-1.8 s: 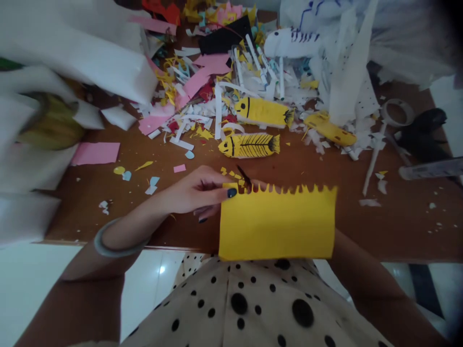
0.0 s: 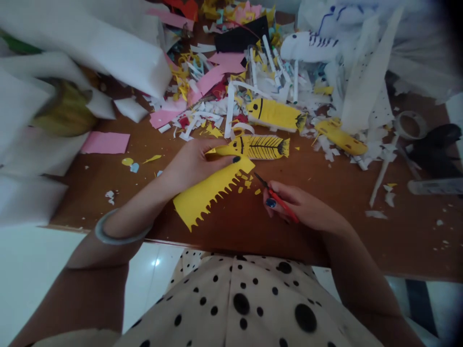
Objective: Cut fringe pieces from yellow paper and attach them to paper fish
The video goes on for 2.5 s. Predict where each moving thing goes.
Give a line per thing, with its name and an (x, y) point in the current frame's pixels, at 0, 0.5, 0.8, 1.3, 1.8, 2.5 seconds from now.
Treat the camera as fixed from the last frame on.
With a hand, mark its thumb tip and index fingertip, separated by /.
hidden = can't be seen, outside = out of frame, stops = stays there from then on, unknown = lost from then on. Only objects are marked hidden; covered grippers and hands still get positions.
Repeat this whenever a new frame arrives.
left hand: (236, 158)/(235, 153) (240, 165)/(236, 161) (240, 166)/(237, 162) (241, 167)/(238, 166) (242, 169)/(238, 167) (239, 167)/(238, 165)

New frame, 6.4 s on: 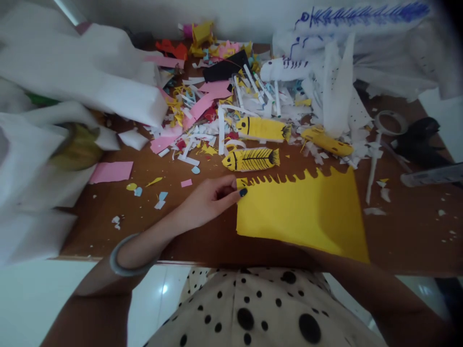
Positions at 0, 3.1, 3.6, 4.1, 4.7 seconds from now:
yellow paper sheet with jagged edge: (300, 210) (269, 233) (202, 208) (181, 186) (159, 164)
red-handled scissors: hidden hidden (280, 206) (326, 162) (325, 154)
left hand: (245, 193)/(233, 202) (227, 208)/(211, 215) (170, 156)/(167, 178) unknown

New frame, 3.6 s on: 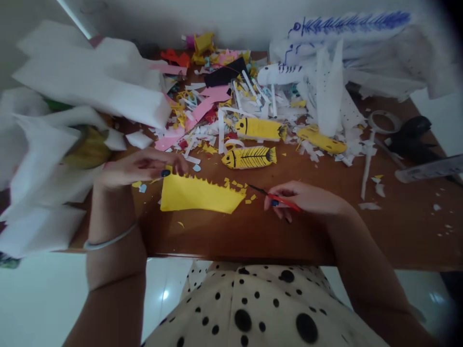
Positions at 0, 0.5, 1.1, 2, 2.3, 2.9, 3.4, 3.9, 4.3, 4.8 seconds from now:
yellow paper sheet with jagged edge: (201, 195) (183, 176) (166, 159) stops
red-handled scissors: (276, 199) (321, 159) (320, 152) (325, 153) stops
yellow paper fish with black bone pattern: (250, 157) (250, 157) (250, 157) (251, 158) (250, 160) (217, 126) (240, 155) (241, 162) (239, 159) (239, 158)
right hand: (268, 202)/(269, 209) (320, 162)/(326, 159) (329, 160)/(328, 153) (273, 174)/(281, 147) (280, 169)/(289, 145) (275, 176)/(275, 157) (266, 184)/(258, 183) (261, 191)/(255, 192) (259, 193)/(253, 190) (256, 191)/(258, 184)

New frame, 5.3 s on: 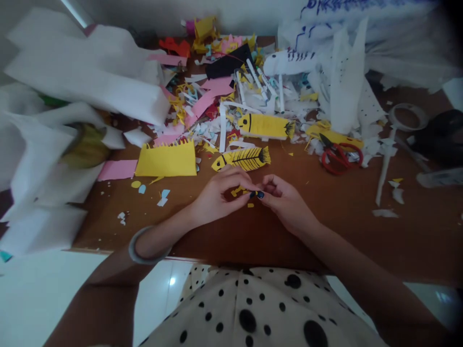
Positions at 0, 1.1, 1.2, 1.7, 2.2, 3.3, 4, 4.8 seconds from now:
yellow paper fish with black bone pattern: (242, 159) (242, 159) (242, 159) (242, 159) (242, 159) (244, 163) (262, 180) (262, 180)
small yellow paper snippet: (256, 192) (255, 191) (255, 190) (256, 190) (264, 183) (276, 174) (273, 175) (267, 176)
left hand: (252, 194)/(258, 193) (247, 192)/(251, 192) (248, 192)/(252, 192) (251, 191)/(249, 193) (239, 182)/(232, 170) (228, 177)/(227, 158) (242, 193)/(247, 172) (248, 195)/(252, 170)
right hand: (255, 194)/(264, 187) (259, 190)/(265, 185) (258, 189)/(266, 184) (260, 188)/(268, 183) (269, 181)/(281, 179) (281, 173)/(294, 171) (281, 175)/(292, 173) (275, 176)/(281, 174)

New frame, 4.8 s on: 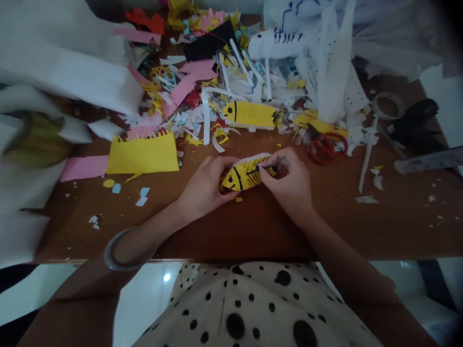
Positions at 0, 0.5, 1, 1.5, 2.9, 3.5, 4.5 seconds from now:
yellow paper fish with black bone pattern: (249, 173) (249, 174) (250, 174) (251, 175) (229, 148) stops
left hand: (235, 190)/(238, 164) (234, 189)/(237, 166) (235, 190)/(239, 166) (235, 190)/(240, 168) (212, 165)/(212, 142) stops
right hand: (262, 169)/(269, 166) (261, 170)/(269, 166) (261, 168)/(271, 164) (258, 170)/(269, 166) (242, 186)/(240, 184) (242, 188)/(239, 188) (240, 182)/(235, 182)

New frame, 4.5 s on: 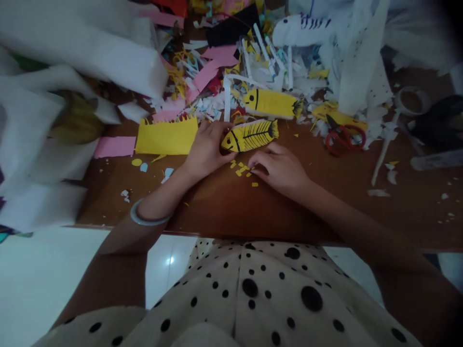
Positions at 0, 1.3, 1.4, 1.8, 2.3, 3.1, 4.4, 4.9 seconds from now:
small yellow paper snippet: (249, 173) hidden hidden (249, 162) (250, 157) stops
left hand: (232, 152)/(235, 128) (227, 151)/(232, 123) (226, 150)/(232, 125) (242, 162)/(247, 157) (243, 157)/(243, 159) stops
right hand: (257, 167)/(252, 167) (254, 164)/(251, 171) (254, 163)/(251, 172) (256, 162)/(259, 160) (257, 159)/(256, 153) (259, 155)/(271, 150) (259, 156)/(274, 147) (257, 159)/(270, 152)

